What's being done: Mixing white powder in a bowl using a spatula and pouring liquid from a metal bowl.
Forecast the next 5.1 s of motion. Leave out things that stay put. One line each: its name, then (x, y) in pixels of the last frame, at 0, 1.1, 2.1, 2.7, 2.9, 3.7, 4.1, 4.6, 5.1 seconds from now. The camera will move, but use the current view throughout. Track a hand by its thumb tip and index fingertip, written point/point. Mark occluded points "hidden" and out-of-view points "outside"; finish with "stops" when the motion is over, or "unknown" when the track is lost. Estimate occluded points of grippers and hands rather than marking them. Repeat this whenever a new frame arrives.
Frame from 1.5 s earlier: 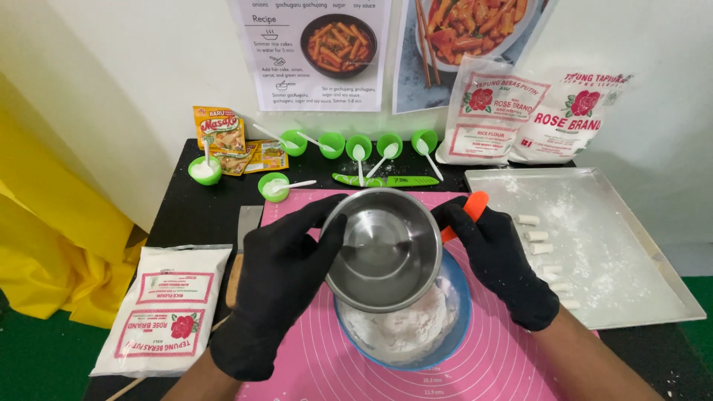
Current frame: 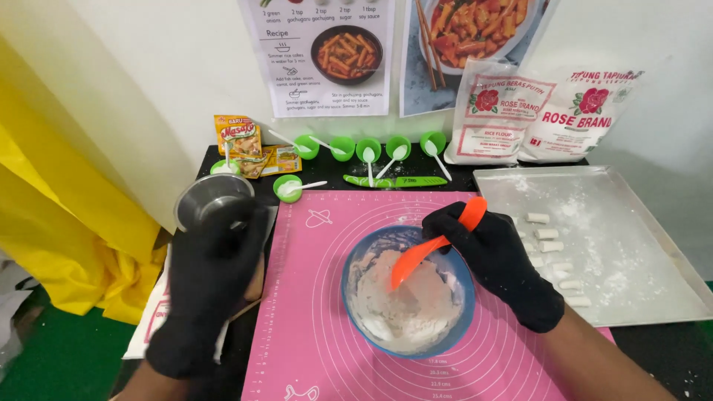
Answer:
orange plastic spatula: (435, 242) (417, 294) (465, 308) (426, 266) (406, 279) (443, 299) (429, 307) (415, 276) (435, 302)
left hand: (260, 218)/(255, 209) (358, 258)/(382, 225) stops
right hand: (441, 218)/(428, 233) (414, 297)/(399, 286) (460, 302)/(434, 303) (417, 266)/(408, 259) (398, 293)/(385, 277) (428, 311)/(406, 298) (421, 316)/(389, 315) (400, 286)/(376, 277) (429, 309)/(402, 299)

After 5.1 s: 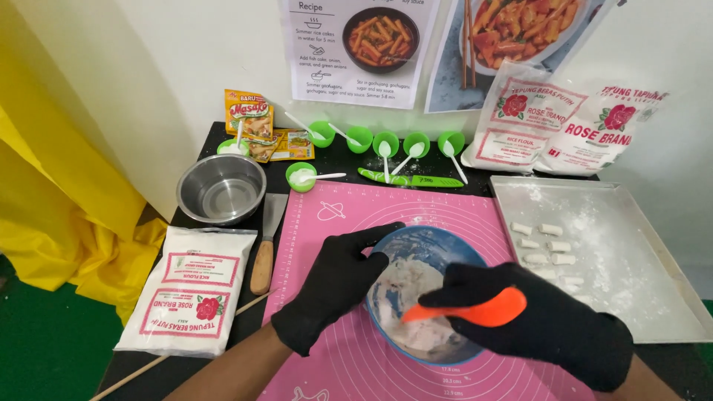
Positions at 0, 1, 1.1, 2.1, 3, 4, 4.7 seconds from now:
orange plastic spatula: (462, 312) (465, 284) (470, 271) (481, 298) (444, 276) (456, 302) (480, 305)
right hand: (455, 318)/(426, 306) (446, 295)/(423, 274) (448, 279)/(430, 258) (458, 301)/(432, 285) (423, 279)/(399, 252) (448, 314)/(417, 301) (466, 311)/(434, 304)

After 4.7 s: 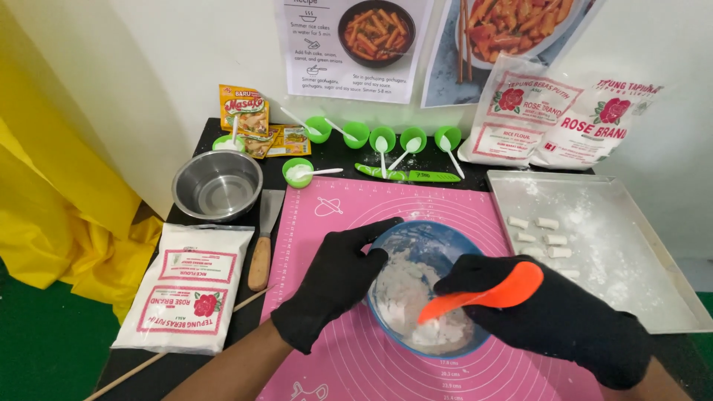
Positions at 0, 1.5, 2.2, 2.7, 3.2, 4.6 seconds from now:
orange plastic spatula: (477, 297) (437, 289) (469, 289) (447, 282) (447, 288) (470, 321)
right hand: (463, 303)/(431, 297) (428, 296)/(409, 275) (453, 297)/(430, 288) (444, 290)/(423, 258) (435, 296)/(401, 279) (455, 330)/(424, 310)

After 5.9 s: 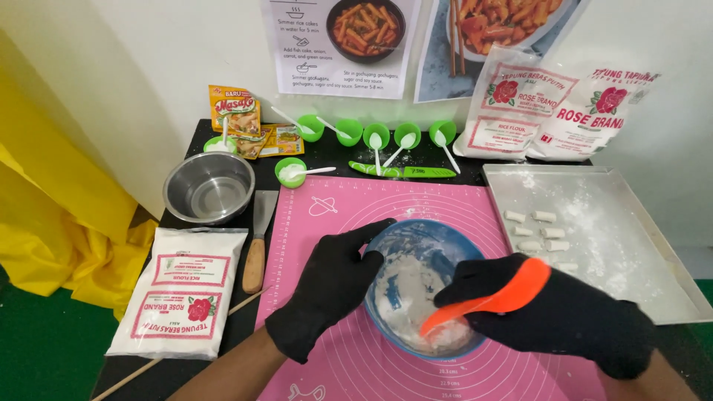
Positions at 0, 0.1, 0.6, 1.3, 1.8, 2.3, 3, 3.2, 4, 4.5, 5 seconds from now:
orange plastic spatula: (482, 303) (448, 305) (471, 273) (473, 296) (456, 271) (448, 291) (463, 289) (448, 334) (461, 342) (455, 301) (437, 324)
right hand: (459, 315)/(432, 313) (436, 314)/(411, 303) (451, 288)/(431, 272) (451, 303)/(424, 289) (433, 281)/(418, 261) (430, 297)/(409, 281) (435, 297)/(428, 288) (428, 335)/(408, 322) (445, 345)/(420, 321) (437, 304)/(427, 297) (425, 328)/(406, 313)

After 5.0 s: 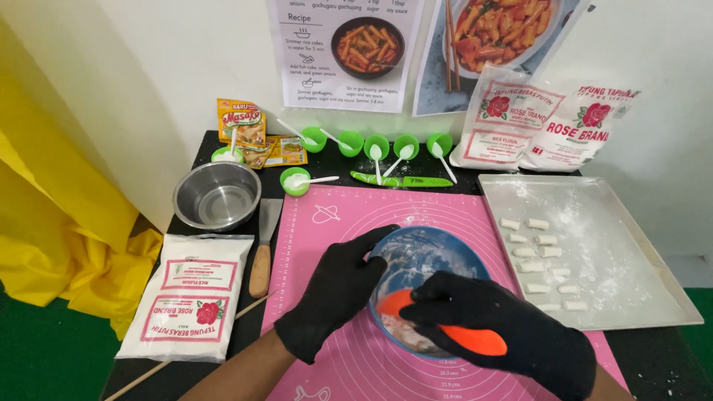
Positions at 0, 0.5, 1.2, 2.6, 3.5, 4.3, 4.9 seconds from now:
orange plastic spatula: (439, 324) (457, 332) (471, 320) (454, 325) (488, 287) (469, 277) (456, 277)
right hand: (428, 328)/(410, 314) (442, 348)/(422, 322) (450, 326)/(436, 305) (431, 333)/(427, 321) (465, 306)/(450, 290) (460, 294)/(449, 286) (448, 300)/(444, 273)

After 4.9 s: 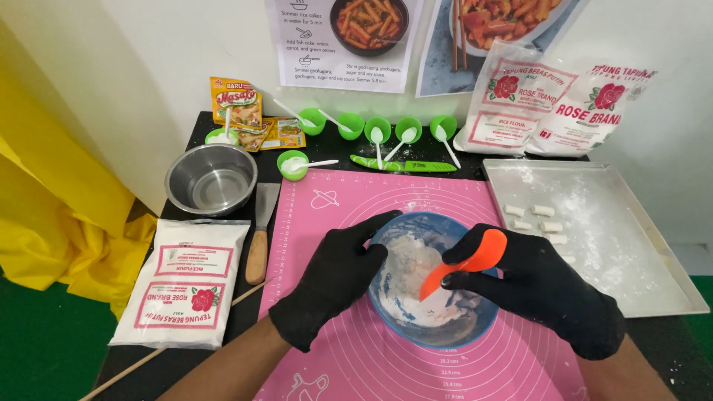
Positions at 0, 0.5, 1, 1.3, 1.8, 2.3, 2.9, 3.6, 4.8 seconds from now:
orange plastic spatula: (459, 266) (463, 280) (450, 271) (463, 302) (463, 317) (471, 278) (485, 277) (462, 284) (459, 252)
left hand: (378, 247)/(400, 214) (381, 245)/(403, 214) (379, 246)/(399, 215) (378, 246)/(400, 215) (382, 244)/(400, 215) (380, 247)/(401, 216) (377, 247)/(400, 217) (379, 246)/(400, 217) (172, 160)/(158, 141)
right hand: (450, 289)/(447, 262) (445, 287)/(437, 264) (436, 272)/(433, 249) (437, 305)/(435, 288) (445, 326)/(435, 306) (448, 284)/(442, 267) (458, 283)/(454, 274) (437, 288)/(437, 273) (441, 248)/(444, 246)

